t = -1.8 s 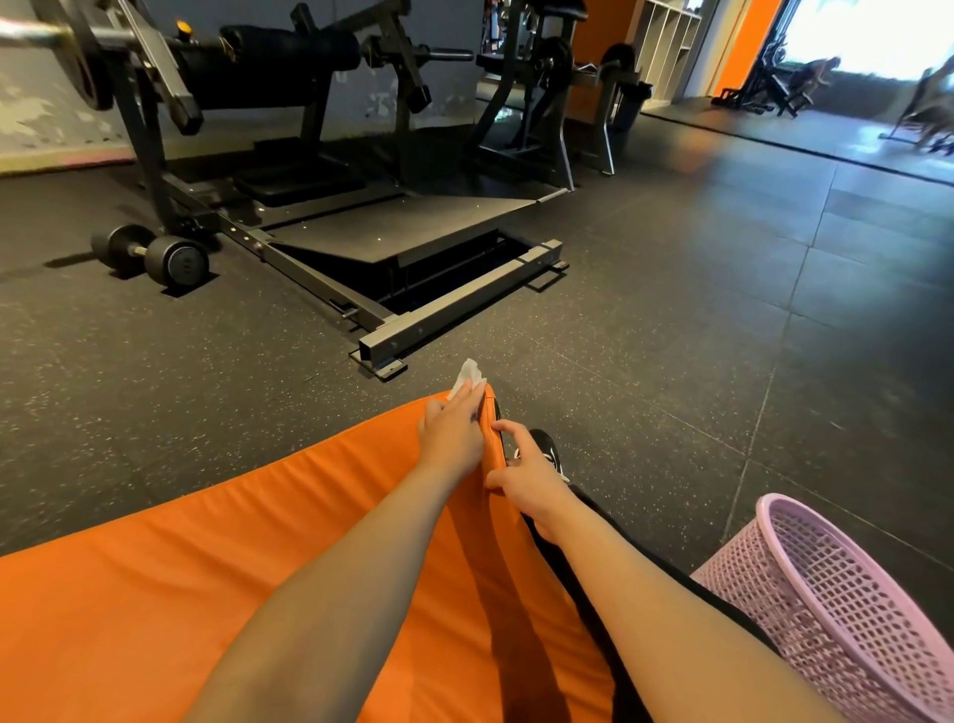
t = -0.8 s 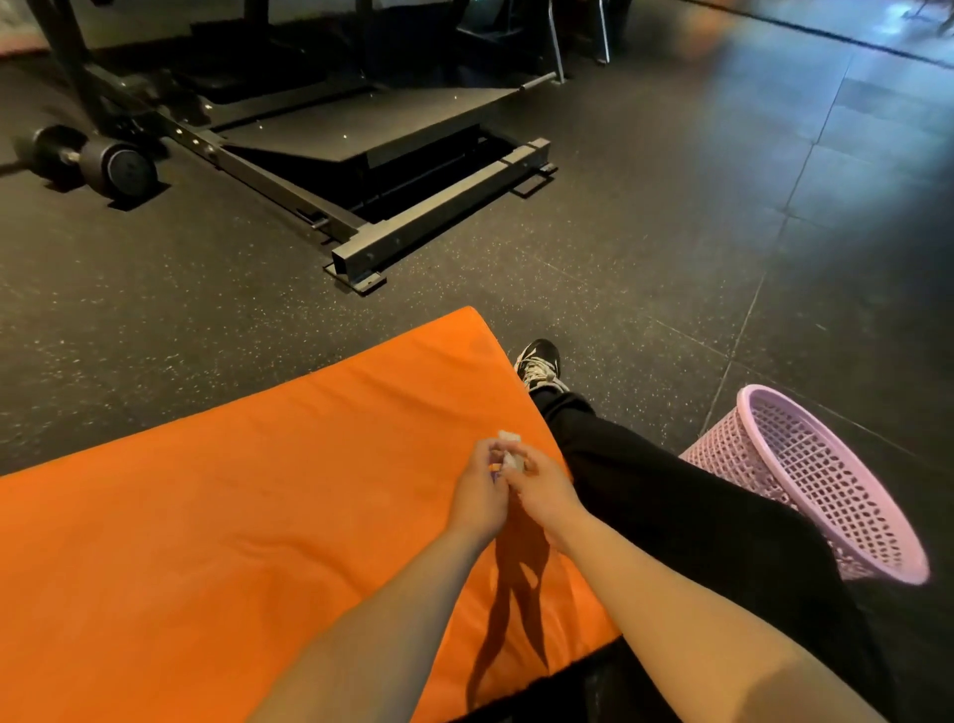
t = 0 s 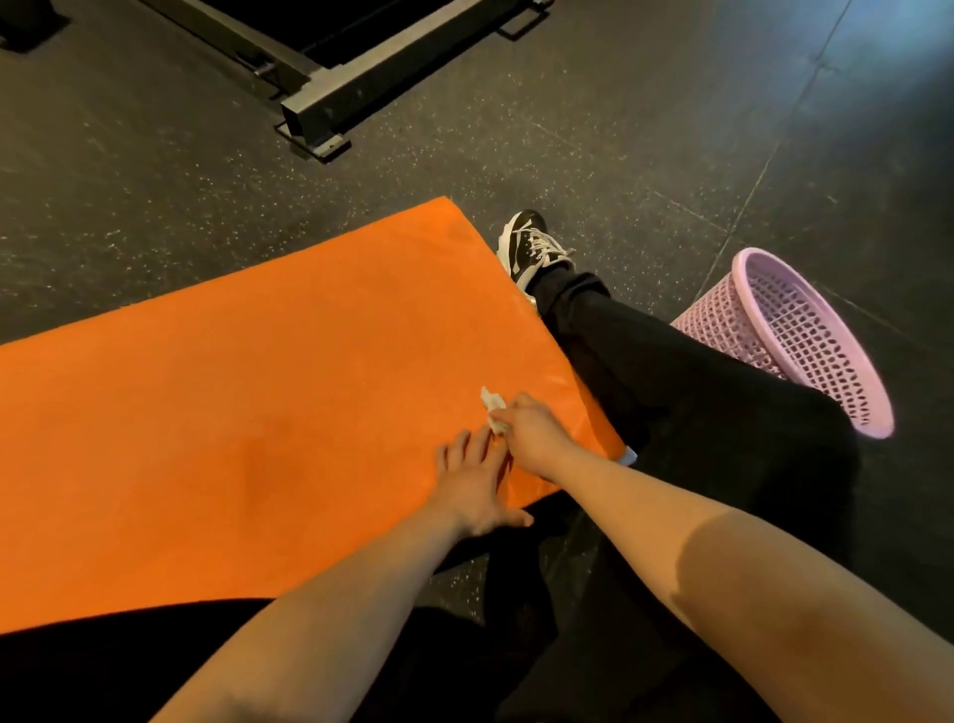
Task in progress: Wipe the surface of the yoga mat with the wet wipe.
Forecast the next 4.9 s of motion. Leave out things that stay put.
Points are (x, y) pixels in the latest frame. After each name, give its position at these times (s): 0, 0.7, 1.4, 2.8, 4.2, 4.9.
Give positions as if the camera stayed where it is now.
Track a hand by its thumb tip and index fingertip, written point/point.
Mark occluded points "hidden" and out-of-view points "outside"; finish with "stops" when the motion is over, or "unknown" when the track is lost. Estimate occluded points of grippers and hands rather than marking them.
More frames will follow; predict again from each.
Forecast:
white wet wipe: (495, 410) (547, 372) (481, 414) (472, 410) (466, 395) (494, 360)
orange yoga mat: (268, 425) (270, 404) (280, 399) (259, 408) (239, 413) (262, 399)
left hand: (533, 517)/(505, 429) (505, 437)/(494, 403) (493, 458)/(459, 413) (470, 441)/(465, 418) (464, 431)/(469, 426) (438, 430)/(423, 399)
right hand: (505, 432)/(495, 422) (554, 400)/(547, 374) (501, 458)/(471, 420) (488, 438)/(472, 418) (471, 415)/(466, 398) (498, 397)/(495, 358)

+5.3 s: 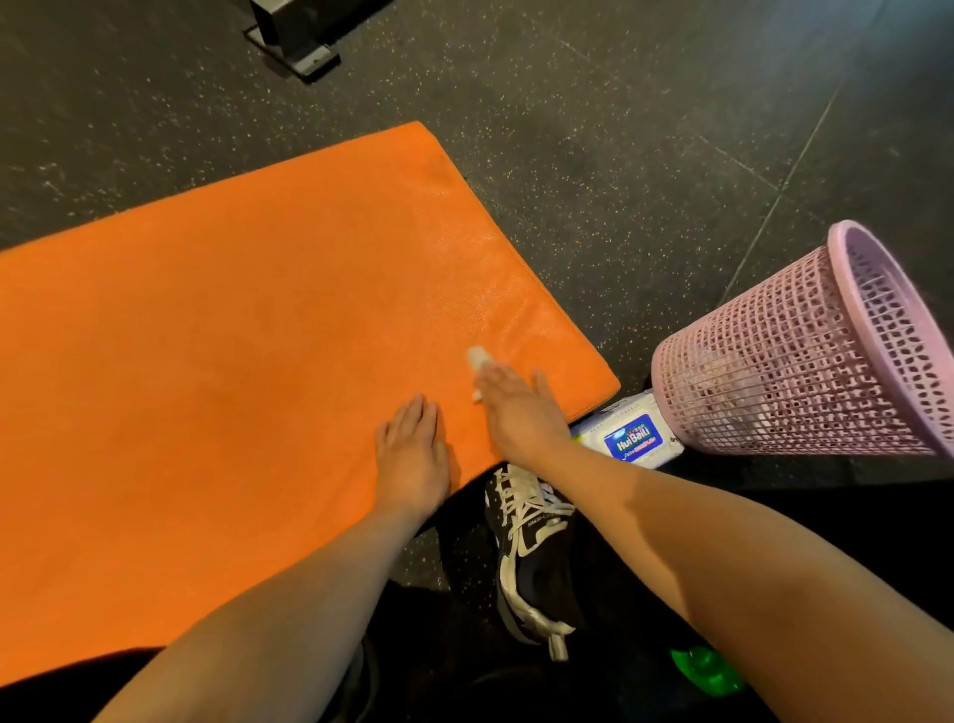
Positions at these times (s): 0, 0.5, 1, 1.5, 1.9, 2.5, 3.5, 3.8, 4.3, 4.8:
white wet wipe: (479, 365) (461, 416) (470, 390) (480, 353) (427, 362) (485, 330) (500, 367) (454, 376) (469, 322) (448, 302)
left hand: (436, 431)/(427, 395) (440, 437)/(436, 404) (440, 438)/(432, 403) (431, 425)/(425, 389) (422, 412)/(416, 372) (415, 421)/(405, 380) (425, 436)/(419, 399) (428, 428)/(423, 398) (405, 390)/(396, 362) (397, 374)/(382, 344)
right hand: (496, 405)/(478, 367) (483, 444)/(464, 403) (489, 433)/(473, 388) (493, 400)/(477, 354) (451, 406)/(428, 365) (494, 385)/(479, 331) (499, 423)/(491, 369) (471, 415)/(453, 373) (470, 370)/(465, 325) (438, 353)/(443, 307)

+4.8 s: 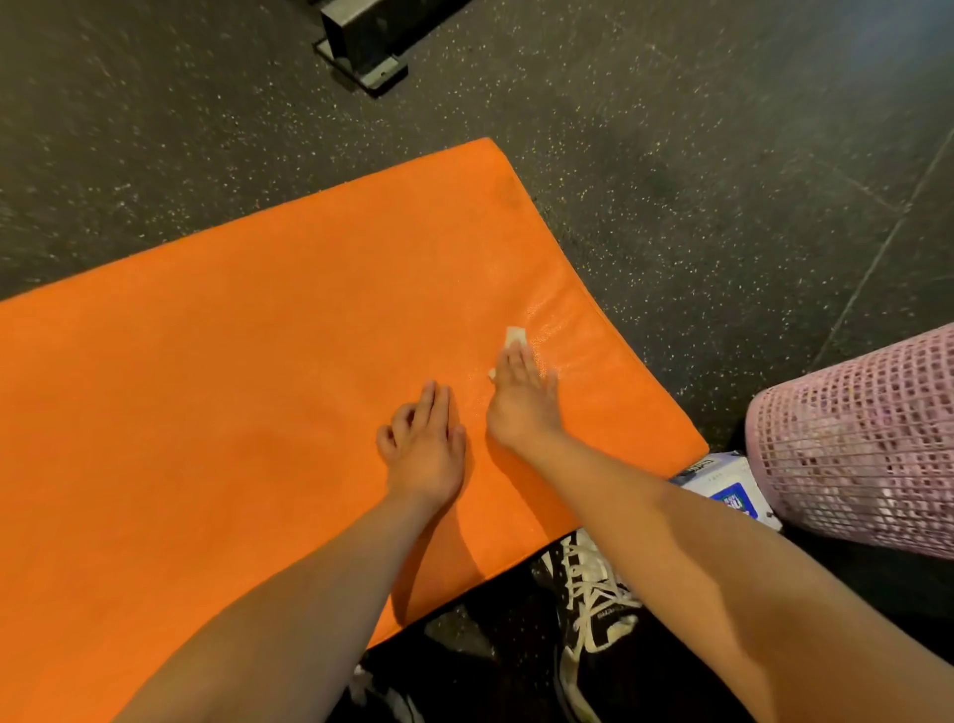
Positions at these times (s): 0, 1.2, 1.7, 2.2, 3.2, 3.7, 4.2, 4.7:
white wet wipe: (514, 341) (429, 324) (425, 313) (429, 294) (448, 251) (441, 247) (466, 219) (467, 193)
left hand: (457, 421)/(442, 385) (423, 362)/(414, 330) (424, 369)/(413, 333) (410, 342)/(397, 311) (405, 316)/(391, 285) (405, 317)/(390, 287) (390, 293)/(377, 263) (391, 261)/(374, 233)
right hand: (502, 397)/(508, 345) (449, 368)/(429, 325) (443, 356)/(429, 313) (438, 333)/(431, 301) (435, 291)/(438, 259) (432, 288)/(430, 255) (442, 255)/(451, 225) (437, 224)/(451, 197)

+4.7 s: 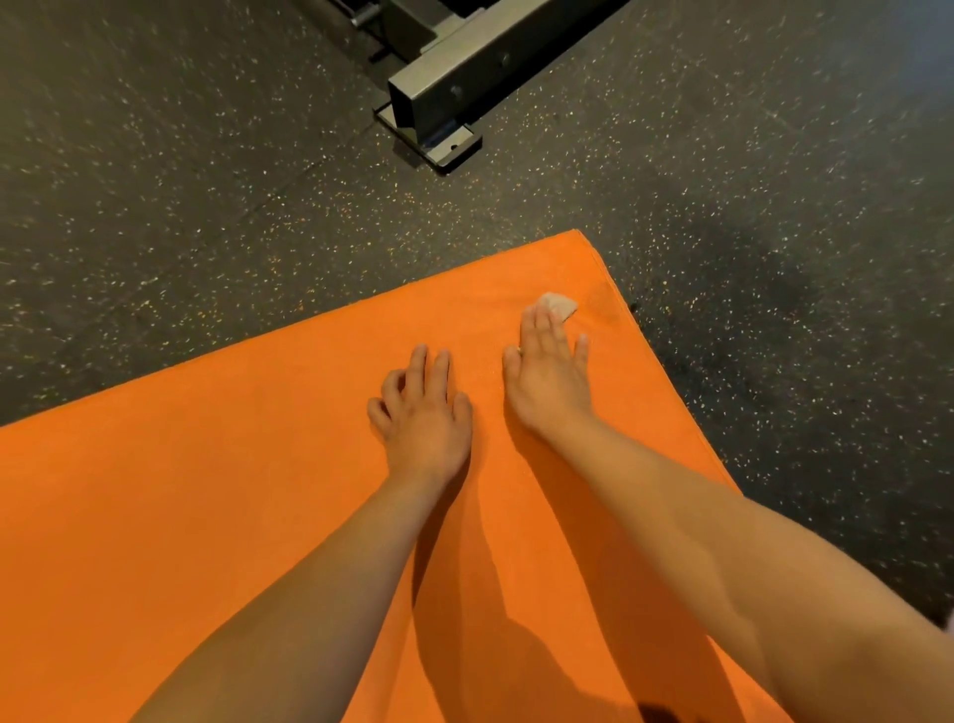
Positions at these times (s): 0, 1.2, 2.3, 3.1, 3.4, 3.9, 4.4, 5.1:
white wet wipe: (556, 309) (460, 318) outside outside outside outside outside (676, 688)
orange yoga mat: (335, 552) (335, 552) (335, 552) (335, 552) (335, 552) (335, 552) (241, 562) (253, 703)
left hand: (459, 394)/(439, 353) (439, 378)/(424, 340) outside outside outside outside outside outside
right hand: (517, 347)/(533, 308) (448, 366)/(438, 326) outside/(552, 701) outside outside outside outside outside/(645, 681)

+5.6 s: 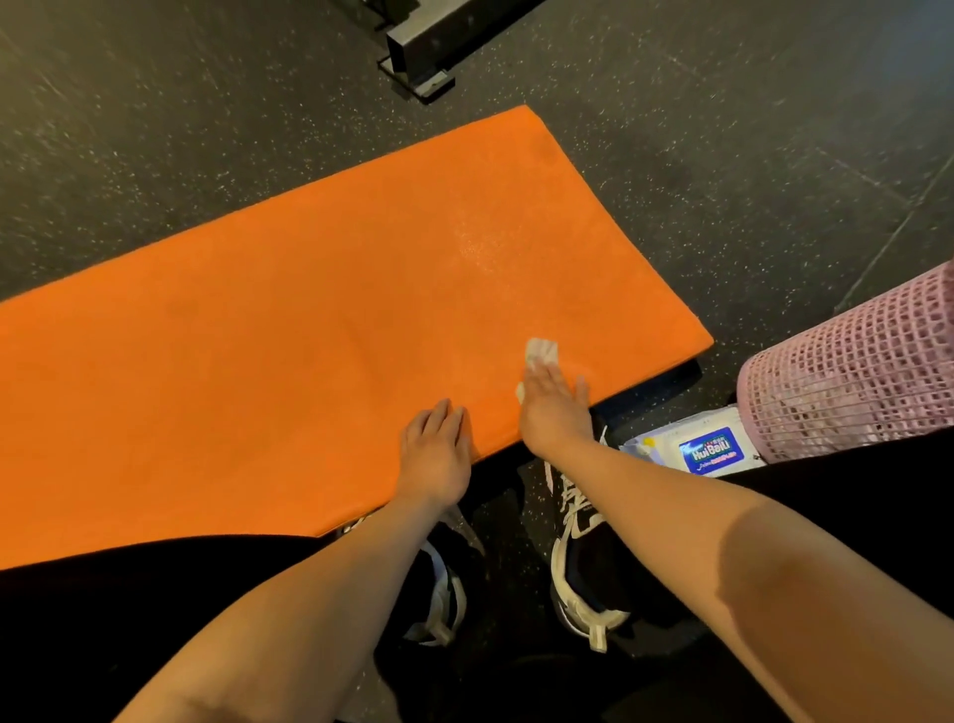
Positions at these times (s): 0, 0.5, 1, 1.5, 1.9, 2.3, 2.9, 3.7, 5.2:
white wet wipe: (540, 358) (517, 359) (514, 375) (506, 375) (492, 375) (492, 359) (455, 380) (454, 362) (432, 344)
left hand: (463, 429)/(455, 401) (446, 441)/(439, 404) (446, 443)/(439, 406) (450, 436)/(443, 409) (444, 441)/(439, 406) (440, 434)/(437, 394) (446, 420)/(440, 395) (430, 410)/(430, 380) (425, 391)/(417, 362)
right hand: (537, 408)/(528, 359) (522, 412)/(505, 362) (520, 421)/(510, 379) (508, 418)/(505, 380) (497, 418)/(490, 378) (499, 399)/(490, 363) (460, 426)/(444, 391) (462, 403)/(451, 367) (439, 383)/(428, 355)

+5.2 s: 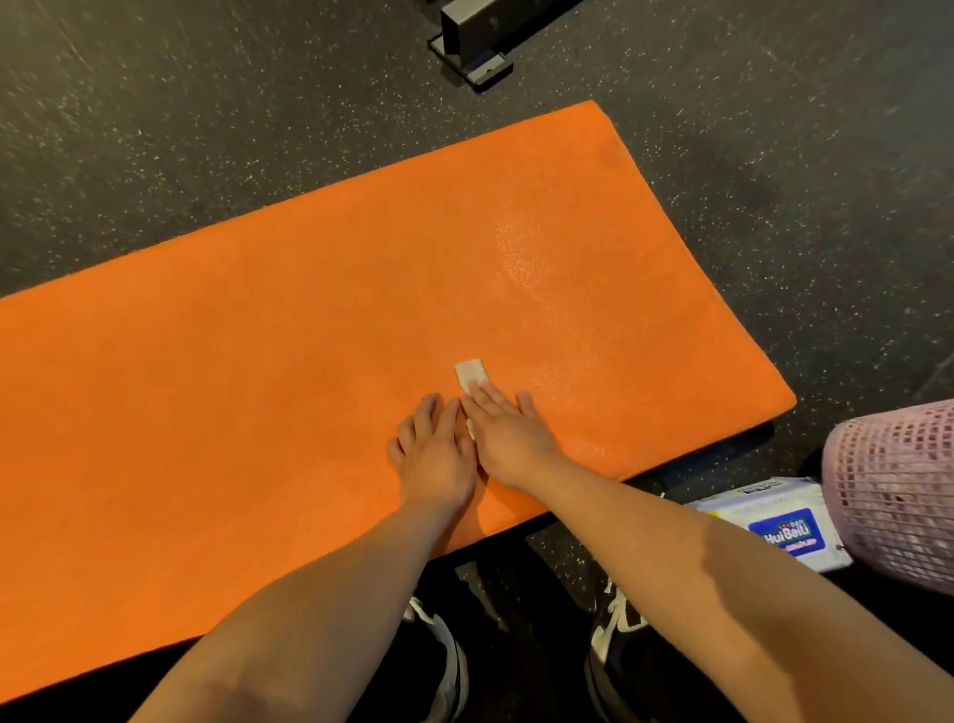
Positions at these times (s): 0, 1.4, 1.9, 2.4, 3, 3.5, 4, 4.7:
white wet wipe: (471, 379) (523, 434) (544, 446) (572, 448) (536, 429) (510, 401) (494, 359) (545, 328)
orange yoga mat: (343, 380) (343, 380) (313, 397) (308, 404) (351, 381) stops
left hand: (461, 434)/(454, 398) (511, 511)/(489, 460) (505, 508)/(496, 511) (532, 509)/(525, 516) (503, 478)/(502, 439) (492, 437)/(488, 408) (475, 387)/(466, 356) (476, 393)/(465, 359)
right hand: (477, 425)/(465, 389) (515, 484)/(515, 439) (538, 482)/(534, 450) (565, 482)/(562, 456) (527, 474)/(523, 433) (501, 444)/(494, 409) (495, 404)/(480, 364) (527, 367)/(532, 327)

